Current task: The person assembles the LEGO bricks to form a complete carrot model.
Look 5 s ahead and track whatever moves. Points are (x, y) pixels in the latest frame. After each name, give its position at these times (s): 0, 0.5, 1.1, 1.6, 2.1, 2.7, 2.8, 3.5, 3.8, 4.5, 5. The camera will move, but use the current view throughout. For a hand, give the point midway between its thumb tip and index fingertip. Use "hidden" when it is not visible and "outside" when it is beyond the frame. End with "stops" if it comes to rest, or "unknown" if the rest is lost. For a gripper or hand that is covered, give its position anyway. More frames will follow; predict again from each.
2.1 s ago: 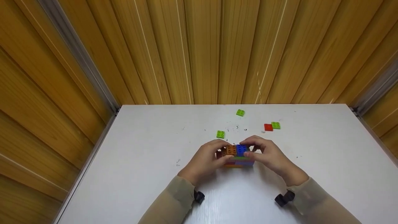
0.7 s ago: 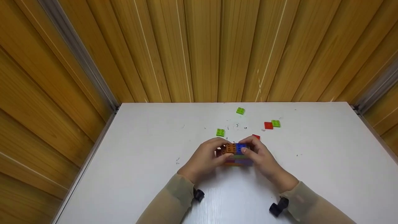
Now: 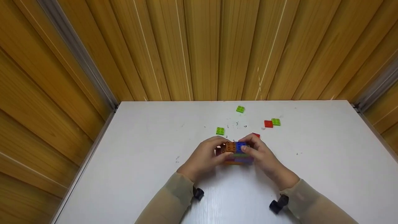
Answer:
left hand: (236, 152) (235, 151) (236, 152) (236, 152) (236, 152) (236, 153) (236, 153) (220, 134) (222, 132) (225, 137) (221, 137)
right hand: (243, 146) (243, 146) (243, 147) (243, 147) (251, 146) (251, 151) stops

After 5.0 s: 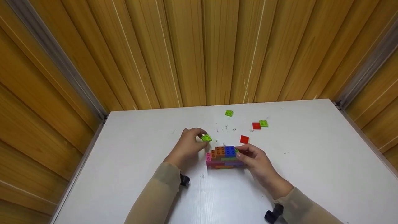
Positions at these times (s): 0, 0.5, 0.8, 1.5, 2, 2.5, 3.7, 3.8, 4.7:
lime green square LEGO plate: (206, 138) (207, 142) (209, 144) (214, 150) stops
left hand: (211, 141) (212, 145) (215, 147) (221, 152) (223, 151) (224, 151) (224, 151) (224, 151) (224, 156)
right hand: (239, 154) (238, 153) (238, 154) (238, 154) (238, 154) (239, 154) (238, 154) (238, 154) (253, 141)

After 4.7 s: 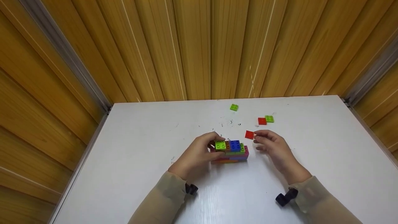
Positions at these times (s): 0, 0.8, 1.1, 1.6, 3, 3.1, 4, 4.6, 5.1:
red square LEGO plate: (249, 135) (249, 135) (249, 134) (250, 134) (243, 135) (242, 136) (240, 143) stops
right hand: (258, 136) (255, 133) (253, 136) (255, 136) (246, 137) (245, 139) (242, 146) stops

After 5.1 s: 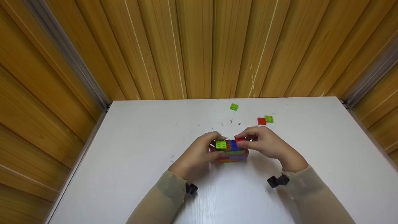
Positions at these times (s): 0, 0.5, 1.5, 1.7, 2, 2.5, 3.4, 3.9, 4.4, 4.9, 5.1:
lime green square LEGO plate: (269, 119) (269, 119) (269, 119) (269, 119) (269, 119) (269, 119) (269, 118) (272, 118) (262, 118) (250, 121) (246, 123)
right hand: (240, 144) (240, 144) (239, 145) (239, 145) (241, 142) (264, 114) (273, 120) (276, 119) (267, 120) (255, 123) (250, 126)

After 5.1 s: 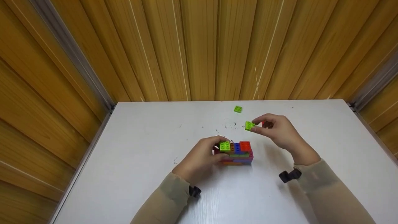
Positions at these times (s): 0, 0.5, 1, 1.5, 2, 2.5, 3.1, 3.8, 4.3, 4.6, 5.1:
lime green square LEGO plate: (250, 126) (240, 136) (235, 144) stops
left hand: (233, 153) (233, 153) (233, 153) (233, 153) (234, 154) (233, 153) (233, 154) (233, 153) (234, 154) (233, 154) (224, 128)
right hand: (255, 129) (245, 139) (241, 146) (239, 148) (238, 148) (239, 149) (239, 149) (237, 149) (240, 147) (248, 153) (247, 155)

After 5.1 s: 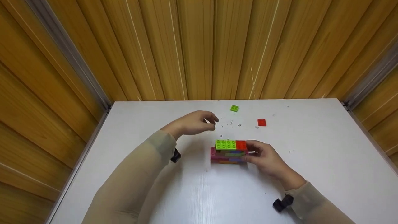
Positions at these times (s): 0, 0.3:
left hand: (220, 127) (218, 105)

